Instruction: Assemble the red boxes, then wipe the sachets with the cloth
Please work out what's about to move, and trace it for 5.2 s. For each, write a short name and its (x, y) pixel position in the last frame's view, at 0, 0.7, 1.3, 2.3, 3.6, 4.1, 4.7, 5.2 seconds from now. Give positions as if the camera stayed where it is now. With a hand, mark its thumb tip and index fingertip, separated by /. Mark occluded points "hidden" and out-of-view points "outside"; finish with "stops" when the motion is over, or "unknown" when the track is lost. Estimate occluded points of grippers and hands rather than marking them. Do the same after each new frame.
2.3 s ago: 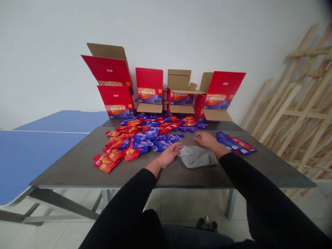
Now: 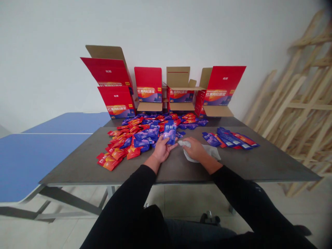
grey cloth: (201, 153) (199, 147) (204, 149) (200, 149) (200, 147) (201, 148) (206, 150) (195, 147)
purple sachet: (170, 134) (177, 138) (178, 144) (176, 144) (169, 137) (176, 143) (178, 144) (175, 140)
left hand: (171, 137)/(167, 135) (176, 139)/(176, 133) (178, 143)/(179, 136) (176, 136)/(183, 139) (172, 135)/(169, 133) (177, 139)/(177, 139) (178, 141)/(180, 140) (172, 136)/(181, 139)
right hand: (182, 146)/(180, 142) (178, 151)/(173, 150) (187, 139)/(184, 134) (179, 148)/(173, 145) (180, 149)/(175, 145) (180, 147)/(175, 144) (188, 138)/(186, 133) (175, 155)/(170, 153)

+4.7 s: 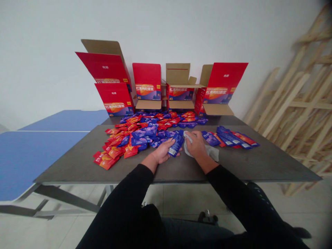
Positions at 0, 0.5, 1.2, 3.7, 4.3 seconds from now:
grey cloth: (205, 149) (194, 146) (203, 150) (184, 154) (189, 156)
purple sachet: hidden hidden hidden (169, 136) (175, 141)
left hand: (176, 140)/(179, 139) (170, 135)/(179, 138) (178, 143)/(181, 139) (179, 151)/(181, 145) (171, 135)/(175, 139)
right hand: (187, 137)/(185, 132) (173, 154)/(168, 152) (185, 138)/(183, 133) (171, 138)/(168, 134) (179, 142)/(171, 139)

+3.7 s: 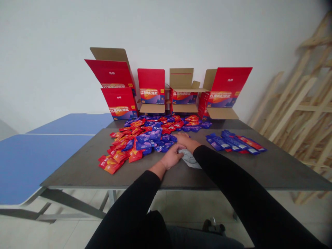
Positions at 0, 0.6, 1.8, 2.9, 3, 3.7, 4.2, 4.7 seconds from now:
grey cloth: (189, 158) (194, 160) (202, 154) (206, 153) (205, 153) (208, 155) stops
purple sachet: (173, 140) (180, 145) (176, 143) (178, 146) (175, 141) (182, 154) (173, 146) (173, 143)
left hand: (184, 155)/(186, 149) (176, 139)/(180, 143) (174, 138)/(182, 139) (180, 144)/(179, 141) (178, 141)/(177, 140) (182, 145)/(185, 147) (170, 137)/(178, 139) (175, 139)/(173, 140)
right hand: (176, 142)/(172, 138) (184, 146)/(176, 143) (179, 159)/(173, 154) (186, 148)/(184, 142) (183, 154)/(179, 149) (187, 147)/(185, 141) (190, 143)/(188, 137) (189, 144)/(187, 139)

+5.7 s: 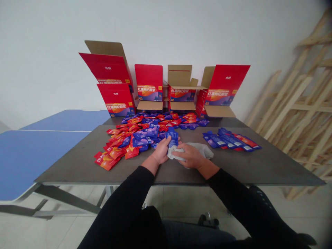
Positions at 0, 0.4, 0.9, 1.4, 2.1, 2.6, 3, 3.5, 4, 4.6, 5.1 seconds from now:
grey cloth: (197, 149) (201, 151) (204, 151) (199, 151) (203, 152) (202, 155) (196, 156) (193, 156) (194, 157) (188, 166) (186, 166)
purple sachet: (172, 139) (175, 141) (176, 150) (172, 143) (177, 151) (174, 144) (174, 140) (198, 131) hidden hidden hidden
left hand: (173, 136)/(176, 137) (175, 137)/(177, 138) (179, 143)/(180, 143) (171, 136)/(180, 142) (182, 147)/(184, 144) (173, 136)/(180, 138) (170, 133)/(176, 133) (185, 153)/(182, 142) (183, 155)/(184, 144) (173, 154)/(178, 149) (171, 153)/(177, 150)
right hand: (177, 159)/(172, 155) (179, 154)/(174, 149) (185, 143)/(183, 137) (178, 152)/(175, 146) (183, 142)/(182, 136) (184, 139)/(180, 138) (177, 141)/(174, 143) (197, 129)/(194, 135) unknown

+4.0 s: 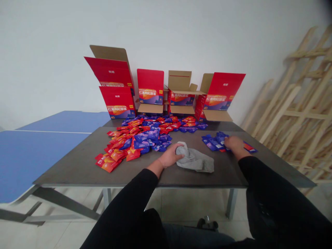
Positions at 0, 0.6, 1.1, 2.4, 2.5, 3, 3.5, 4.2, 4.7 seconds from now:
grey cloth: (194, 159) (188, 168) (186, 168) (183, 165) (184, 166) (192, 160) (184, 157) (193, 157) (189, 155)
red sachet: hidden hidden (167, 130) (167, 140) (166, 140) (167, 142) (169, 139) (174, 151) (171, 140)
left hand: (184, 157)/(184, 146) (174, 156)/(179, 152) (172, 156)/(177, 152) (167, 137)/(167, 132) (165, 136)/(166, 131) (160, 135)/(169, 134) (167, 134)/(176, 139) (173, 140)/(180, 144) (167, 133)/(179, 138)

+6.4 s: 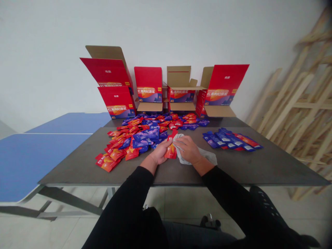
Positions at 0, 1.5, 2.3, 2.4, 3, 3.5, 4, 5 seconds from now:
grey cloth: (192, 155) (190, 155) (190, 154) (191, 155) (198, 154) (202, 154) stops
red sachet: (172, 147) (171, 150) (165, 138) (167, 139) (178, 132) (199, 128) (206, 131) (206, 131)
left hand: (174, 139)/(176, 139) (172, 136)/(179, 140) (164, 132)/(167, 134) (167, 133)/(170, 136) (175, 128)/(176, 128) (200, 121)/(199, 122) (192, 124)/(191, 124) (185, 123)/(180, 121)
right hand: (178, 146)/(171, 145) (175, 146)/(170, 143) (175, 151)/(168, 151) (176, 150)/(169, 149) (182, 143)/(180, 142) (186, 143)/(183, 142) stops

